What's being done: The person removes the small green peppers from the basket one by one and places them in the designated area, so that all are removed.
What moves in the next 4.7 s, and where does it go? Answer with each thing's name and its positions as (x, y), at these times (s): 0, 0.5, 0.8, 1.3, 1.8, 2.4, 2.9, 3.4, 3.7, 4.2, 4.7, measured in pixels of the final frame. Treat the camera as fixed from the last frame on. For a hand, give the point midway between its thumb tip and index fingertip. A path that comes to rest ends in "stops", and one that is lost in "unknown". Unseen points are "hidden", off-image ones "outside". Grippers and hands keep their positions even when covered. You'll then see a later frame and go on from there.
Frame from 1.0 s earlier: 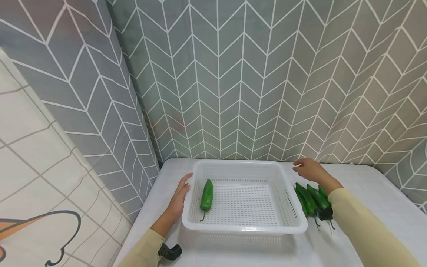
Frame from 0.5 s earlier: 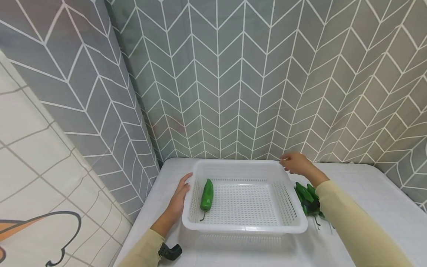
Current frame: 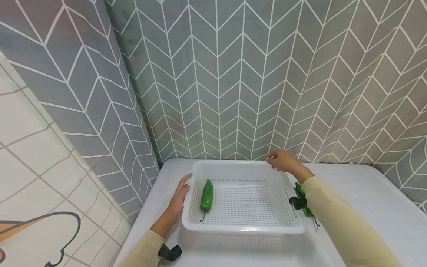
right hand: (268, 160) (254, 163) (247, 165) (236, 170) (229, 175) (223, 180) (215, 186) (212, 189) (209, 193) (207, 193) (210, 187)

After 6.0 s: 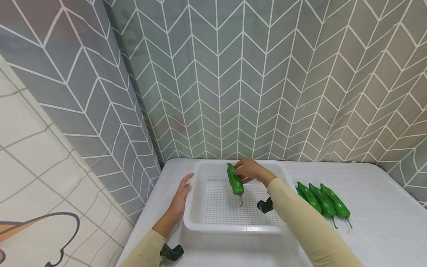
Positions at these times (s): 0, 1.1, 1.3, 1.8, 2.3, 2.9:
small green pepper: (235, 180) (255, 176) (257, 174) (265, 172) (276, 171) (288, 172)
right hand: (233, 173) (254, 168) (256, 166) (264, 163) (276, 163) (288, 164)

